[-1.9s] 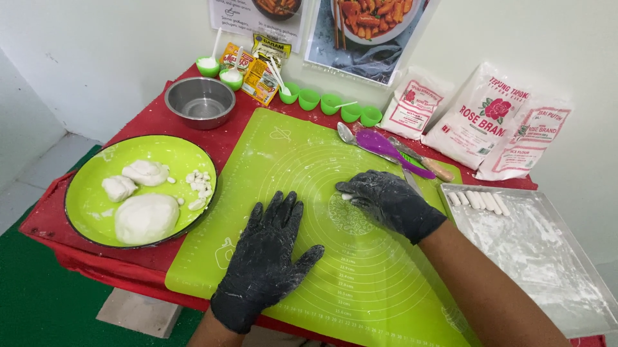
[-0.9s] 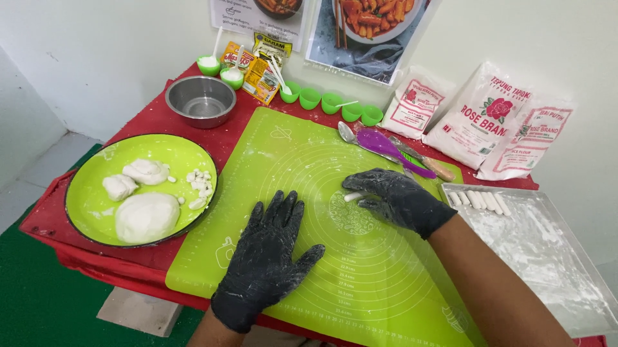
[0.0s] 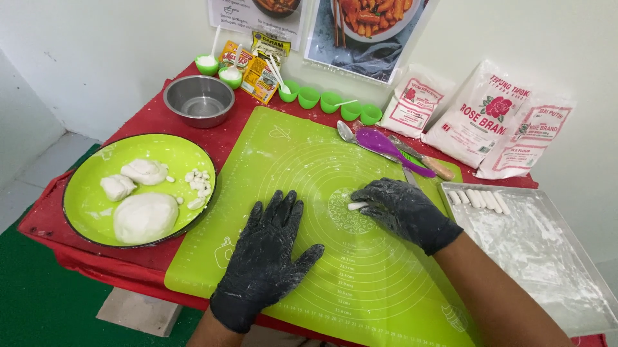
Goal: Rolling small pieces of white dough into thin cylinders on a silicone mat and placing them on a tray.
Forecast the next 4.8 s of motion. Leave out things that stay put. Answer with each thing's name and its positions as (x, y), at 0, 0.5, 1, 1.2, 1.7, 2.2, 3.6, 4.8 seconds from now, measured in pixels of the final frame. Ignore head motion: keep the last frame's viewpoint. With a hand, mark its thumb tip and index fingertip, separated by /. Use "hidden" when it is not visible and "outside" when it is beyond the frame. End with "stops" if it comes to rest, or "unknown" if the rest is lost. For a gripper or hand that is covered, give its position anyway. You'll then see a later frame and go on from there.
small white dough cylinder: (357, 205) (389, 190) (515, 207) (525, 214) (519, 204) (507, 201) stops
right hand: (360, 212)/(351, 201) (393, 187)/(383, 176) (530, 212)/(519, 197) (540, 219)/(529, 206) (519, 201)/(520, 200) (504, 201)/(513, 197) (510, 201)/(515, 196) (514, 222)/(515, 206)

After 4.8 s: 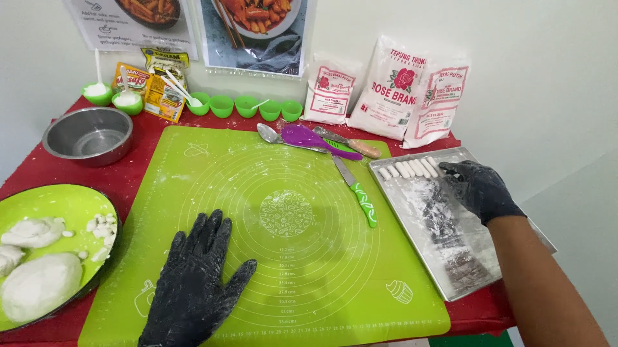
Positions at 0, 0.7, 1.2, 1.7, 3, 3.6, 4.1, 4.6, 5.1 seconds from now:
green-handled knife: (355, 189) (355, 189) (355, 189) (355, 189) (357, 189) (394, 146) (354, 144) stops
right hand: (445, 181)/(443, 166) (370, 193)/(361, 183) (277, 214)/(275, 169) (282, 253)/(272, 204) (361, 204)/(356, 173) (403, 154)/(396, 136) (352, 150)/(361, 151) (347, 152)/(353, 148) (351, 154)/(364, 157)

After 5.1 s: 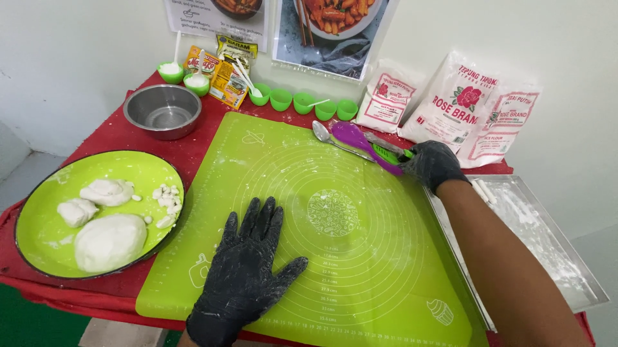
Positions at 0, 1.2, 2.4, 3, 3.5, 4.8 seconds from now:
green-handled knife: (403, 152) (397, 169) (375, 176) (379, 180) (376, 180) (398, 151)
green plastic knife sheath: (385, 154) (359, 166) (302, 137) (317, 146) (330, 155) (367, 129)
left hand: (302, 263)/(279, 208) (363, 163)/(354, 161) (297, 132)/(284, 133) (311, 140)/(299, 140) (321, 150)/(313, 148) (239, 115)/(246, 97)
right hand: (401, 164)/(413, 169) (371, 177)/(374, 183) (369, 177)/(372, 165) (369, 177)/(366, 162) (363, 175)/(362, 161) (401, 146)/(398, 139)

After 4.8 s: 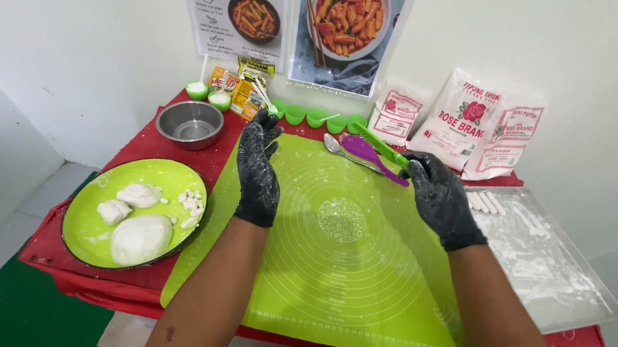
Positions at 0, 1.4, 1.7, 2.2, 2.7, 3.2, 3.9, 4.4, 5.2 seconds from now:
green plastic knife sheath: (375, 142) (387, 148) stops
wooden-handled metal scraper: (406, 162) (406, 162) (421, 159) (367, 247) (362, 250) (351, 212) (334, 190) (339, 239) (306, 172)
left hand: (258, 129)/(264, 113) (285, 139)/(287, 122) (288, 140)/(290, 123) (303, 133)/(303, 110) (345, 308)/(338, 255) stops
right hand: (406, 157)/(404, 152) (407, 171)/(415, 159) (417, 166)/(421, 156) (386, 275)/(377, 249) (403, 265)/(395, 259) (366, 244)/(361, 219) (340, 206)/(329, 180) (377, 248)/(361, 235) (317, 190)/(295, 162)

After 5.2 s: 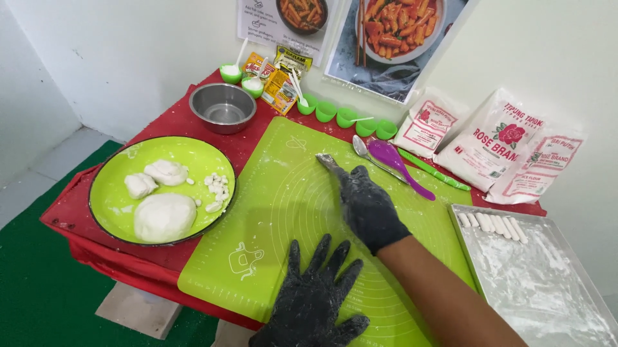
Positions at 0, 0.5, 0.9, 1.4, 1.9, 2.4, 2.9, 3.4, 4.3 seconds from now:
wooden-handled metal scraper: (339, 173) (393, 248) (388, 215) (381, 182) (375, 215) (372, 196) (364, 181) (356, 212) (367, 168)
left hand: (367, 319)/(360, 263) (381, 324)/(376, 266) stops
right hand: (345, 192)/(328, 161) (402, 268)/(390, 229) (397, 243)/(388, 211) (385, 205)/(380, 178) (386, 248)/(380, 218) (377, 221)/(374, 191) (371, 201)/(357, 168) (369, 225)/(368, 205) (376, 187)/(374, 166)

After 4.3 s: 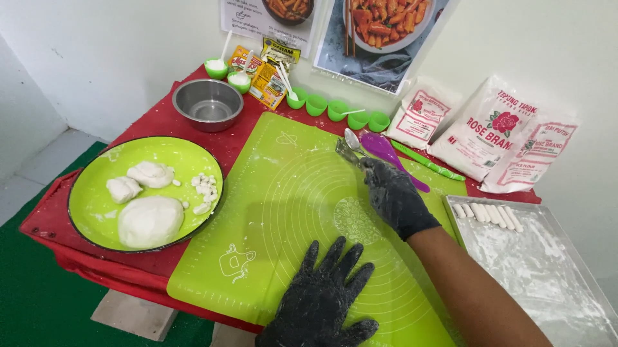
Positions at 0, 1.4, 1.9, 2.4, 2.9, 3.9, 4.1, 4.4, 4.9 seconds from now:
wooden-handled metal scraper: (359, 162) (362, 178) (364, 181) (364, 180) (367, 180) (382, 188) (367, 181) (382, 162) (436, 220)
left hand: (376, 323)/(373, 264) (333, 173)/(343, 157) (329, 179)/(347, 160) (329, 175)/(346, 152) (325, 170)/(344, 149) (340, 186)/(317, 138) (342, 190)/(312, 134) (343, 190)/(314, 134) (378, 189)/(367, 165)
right hand: (369, 181)/(366, 160) (368, 196)/(365, 176) (369, 198)/(366, 181) (368, 196)/(364, 177) (370, 195)/(366, 173) (387, 199)/(386, 183) (372, 195)/(371, 178) (384, 180)/(383, 162) (452, 249)/(450, 225)

